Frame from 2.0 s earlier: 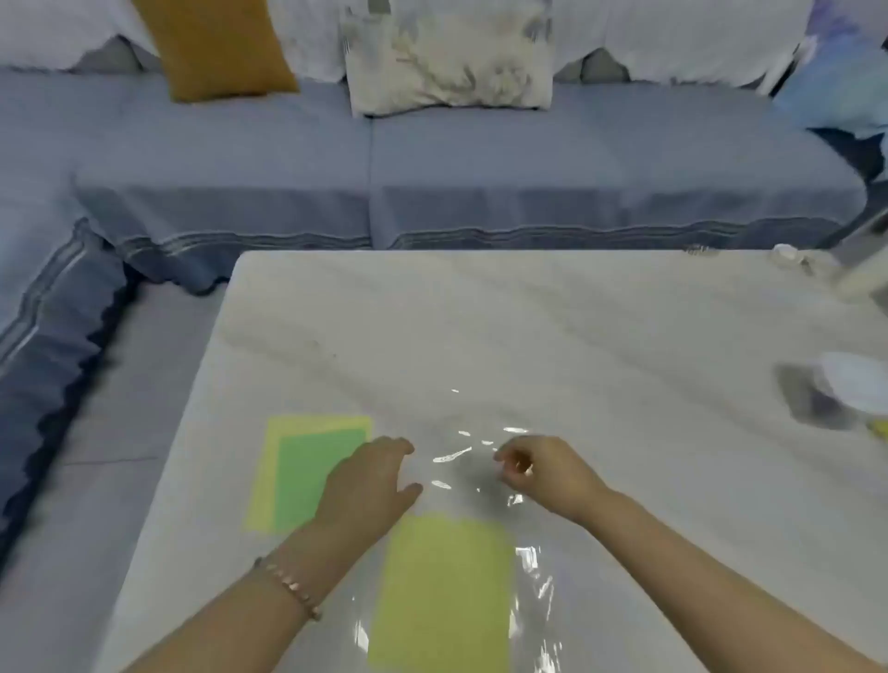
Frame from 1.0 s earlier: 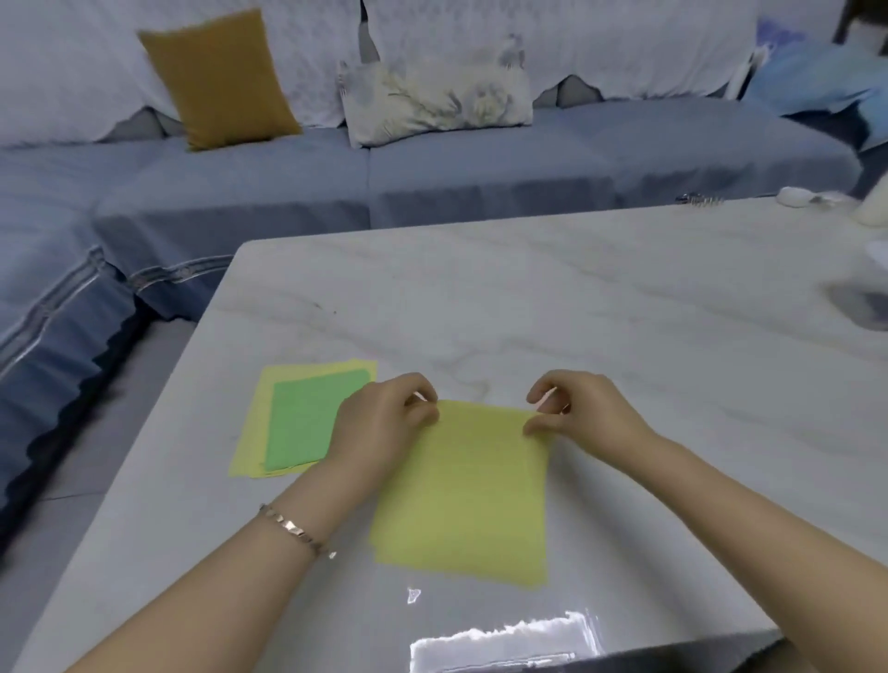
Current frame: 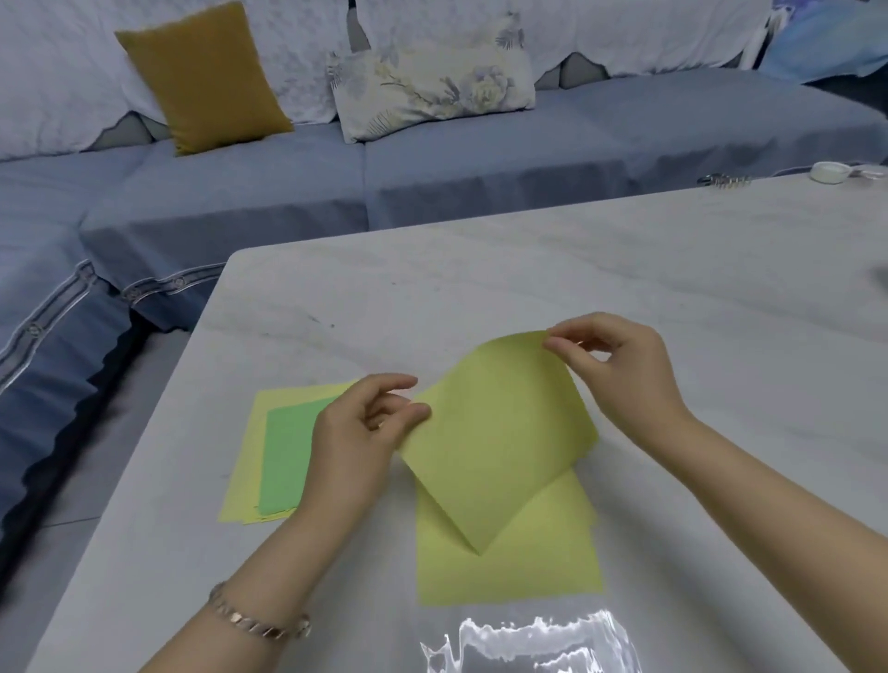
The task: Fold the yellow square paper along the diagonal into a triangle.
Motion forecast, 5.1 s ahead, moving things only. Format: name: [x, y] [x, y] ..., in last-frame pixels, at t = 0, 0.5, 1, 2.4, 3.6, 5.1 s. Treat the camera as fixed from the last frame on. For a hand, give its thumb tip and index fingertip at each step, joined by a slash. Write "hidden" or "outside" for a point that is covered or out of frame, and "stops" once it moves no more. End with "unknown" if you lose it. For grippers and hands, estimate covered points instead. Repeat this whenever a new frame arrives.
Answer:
yellow square paper: [499, 430] [488, 501] [499, 535] [518, 518] [510, 523] [495, 507]
left hand: [422, 406]/[420, 386] [409, 506]/[408, 503] [488, 480]/[474, 464] [498, 475]/[499, 452] [482, 470]/[492, 454] [464, 451]/[470, 444]
right hand: [545, 338]/[545, 337] [539, 593]/[516, 526] [546, 570]/[552, 584] [536, 466]/[535, 455] [513, 454]/[503, 446] [499, 444]/[484, 434]

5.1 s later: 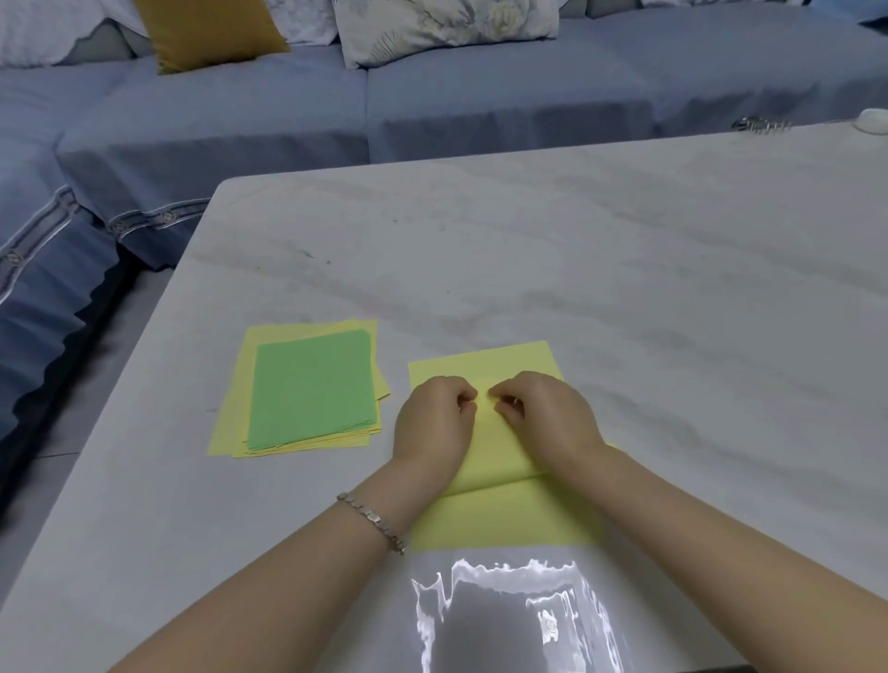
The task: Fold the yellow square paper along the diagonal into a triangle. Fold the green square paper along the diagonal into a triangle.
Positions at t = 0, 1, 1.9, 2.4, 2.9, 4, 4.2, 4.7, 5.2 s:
yellow square paper: [497, 451] [507, 445] [527, 455] [508, 452] [500, 460] [540, 428] [667, 356] [692, 365] [692, 365]
yellow square paper: [483, 364] [483, 364] [483, 364] [483, 364] [483, 364] [483, 364] [483, 364] [515, 453] [522, 481]
left hand: [465, 396]/[471, 389] [499, 442]/[494, 397] [504, 455]/[490, 397] [504, 456]/[491, 398] [484, 525]/[487, 505] [456, 454]/[423, 405] [511, 507]/[475, 403] [468, 522]/[490, 471] [517, 526]/[506, 441]
right hand: [503, 390]/[486, 380] [512, 487]/[506, 478] [631, 490]/[638, 482] [497, 497]/[508, 456] [490, 519]/[514, 455] [606, 445]/[625, 454] [701, 394]/[711, 397] [579, 470]/[587, 428] [564, 465]/[579, 419]

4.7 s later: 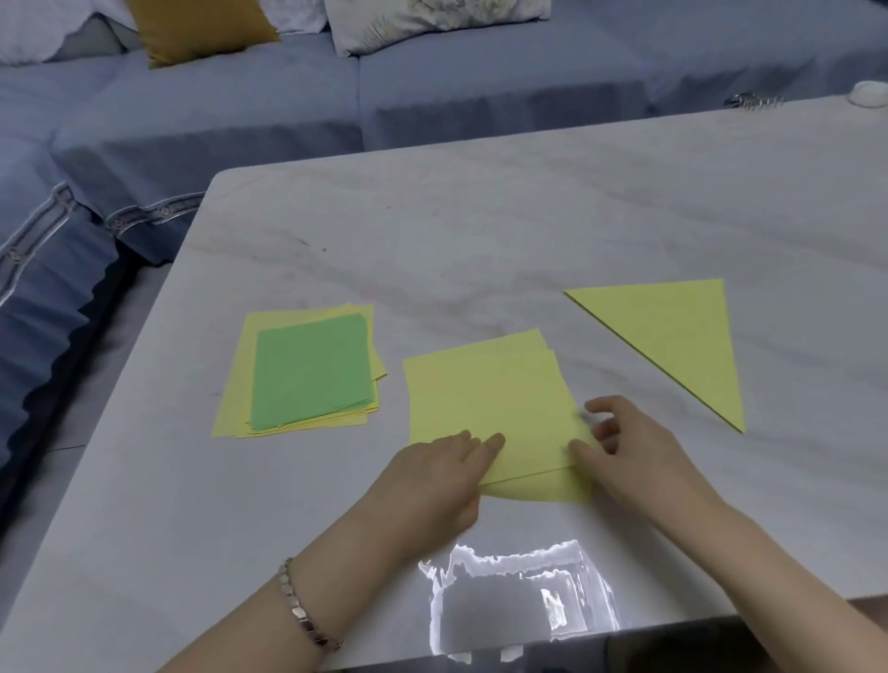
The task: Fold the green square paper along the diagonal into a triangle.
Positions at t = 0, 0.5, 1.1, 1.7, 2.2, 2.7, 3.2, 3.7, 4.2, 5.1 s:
yellow square paper: [497, 409] [507, 425] [491, 404] [460, 440] [502, 438] [504, 431] [504, 430] [506, 438] [501, 439] [490, 432]
left hand: [463, 491]/[485, 443] [509, 492]/[499, 414] [473, 444]/[476, 419] [405, 381]/[400, 393] [466, 399]/[481, 413] [485, 398]/[484, 370] [483, 393]/[484, 361] [478, 392]/[487, 374] [474, 396]/[483, 379] [474, 380]/[473, 382]
right hand: [569, 440]/[578, 401] [554, 434]/[568, 390] [541, 420]/[543, 425] [528, 478]/[515, 468] [529, 400]/[530, 414] [521, 395]/[531, 400] [524, 394]/[528, 370] [523, 389]/[520, 371] [519, 387]/[511, 371] [495, 379]/[486, 362]

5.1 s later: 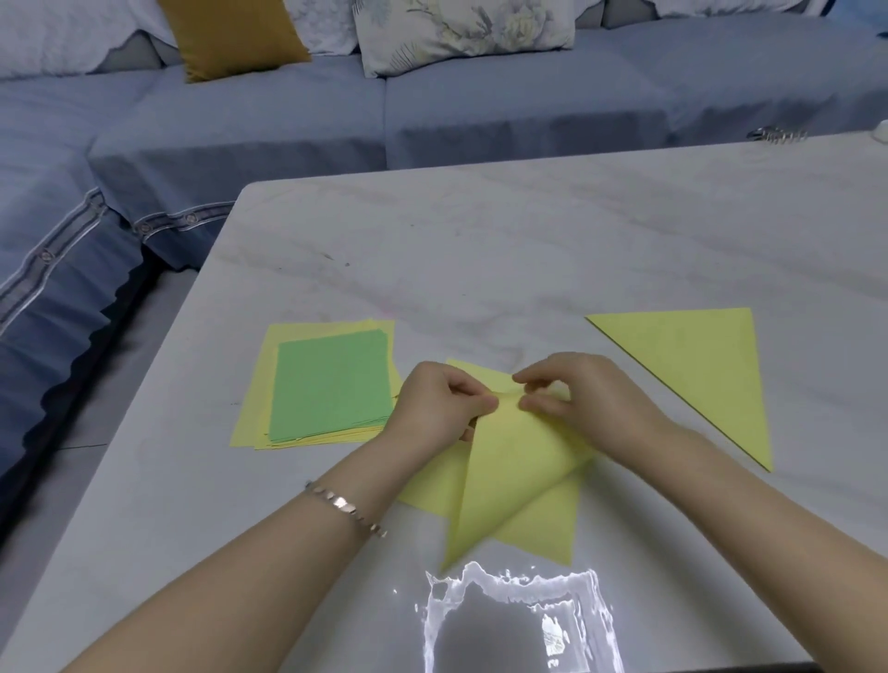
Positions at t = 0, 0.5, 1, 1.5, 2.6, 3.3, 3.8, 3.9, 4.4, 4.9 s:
yellow square paper: [511, 458] [498, 447] [509, 450] [505, 453] [490, 459] [556, 411] [694, 349] [697, 374] stops
yellow square paper: [541, 520] [541, 520] [541, 520] [541, 520] [541, 520] [541, 520] [541, 520] [510, 457] [502, 454] [472, 456]
left hand: [495, 403]/[495, 406] [469, 394]/[475, 400] [471, 397]/[475, 402] [471, 398]/[473, 402] [470, 398]/[473, 401] [494, 380]/[489, 374] [470, 454]/[422, 385] [472, 458]/[420, 390] [454, 428]/[432, 396] [418, 442]/[432, 426]
right hand: [516, 403]/[507, 386] [502, 484]/[497, 474] [532, 501]/[531, 482] [594, 427]/[612, 434] [439, 527]/[510, 483] [579, 438]/[577, 402] [659, 405]/[653, 374] [593, 438]/[577, 409] [585, 509]/[537, 473] [587, 490]/[526, 444]

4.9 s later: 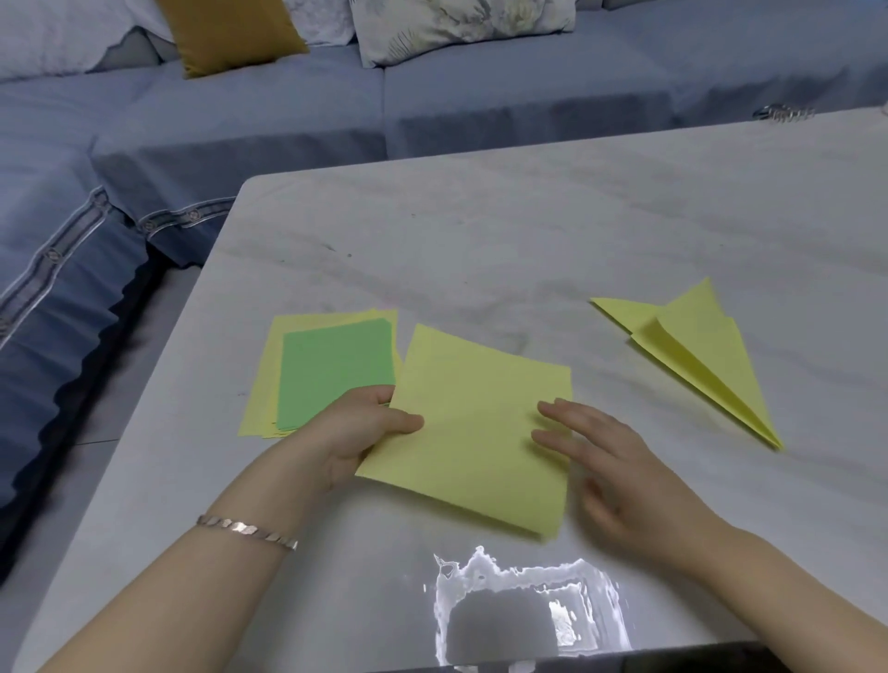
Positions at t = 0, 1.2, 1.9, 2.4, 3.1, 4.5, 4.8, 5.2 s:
yellow square paper: [475, 430] [514, 468] [482, 424] [508, 440] [517, 438] [529, 449] [522, 452] [509, 458]
left hand: [423, 427]/[437, 411] [499, 424]/[505, 409] [429, 316]/[463, 340] [461, 430]/[509, 396] [488, 378]/[487, 377] [504, 408]/[517, 381] [502, 403]/[507, 374] [502, 400]/[505, 374]
right hand: [592, 471]/[531, 426] [542, 415]/[551, 414] [549, 439]/[547, 437] [544, 425]/[544, 433] [543, 405]/[550, 412] [537, 396]/[534, 383] [533, 399]/[527, 385] [513, 396]/[506, 389]

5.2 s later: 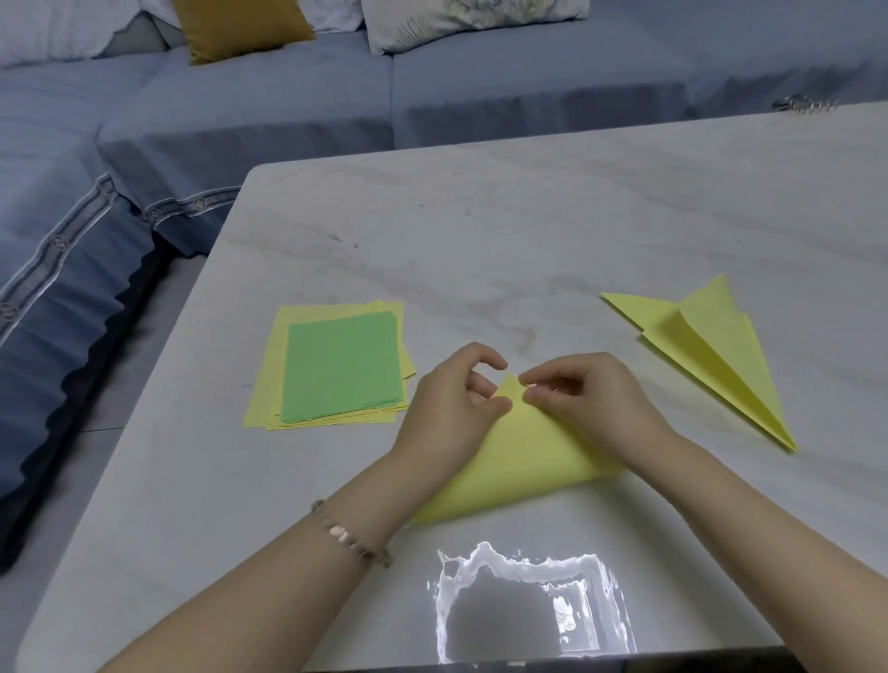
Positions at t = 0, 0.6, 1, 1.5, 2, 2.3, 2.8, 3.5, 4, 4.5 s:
yellow square paper: [516, 455] [504, 453] [522, 443] [535, 444] [534, 444] [530, 437] [503, 451] [536, 430] [659, 332] [661, 346]
green square paper: [341, 366] [341, 366] [341, 366] [341, 366] [341, 366] [341, 366] [341, 366] [341, 366] [343, 355] [362, 360]
left hand: [510, 396]/[513, 370] [494, 399]/[502, 399] [492, 400]/[499, 399] [522, 448]/[509, 395] [520, 446]/[508, 392] [528, 483]/[534, 478] [429, 532]/[430, 539] [401, 393]/[380, 353] [370, 375]/[366, 391] [377, 383]/[370, 382]
right hand: [521, 392]/[514, 385] [522, 414]/[511, 416] [533, 497]/[527, 483] [584, 491]/[582, 473] [665, 454]/[658, 450] [572, 473]/[566, 460] [575, 476]/[569, 467] [569, 435]/[596, 442] [646, 381]/[661, 338] [529, 427]/[517, 408]

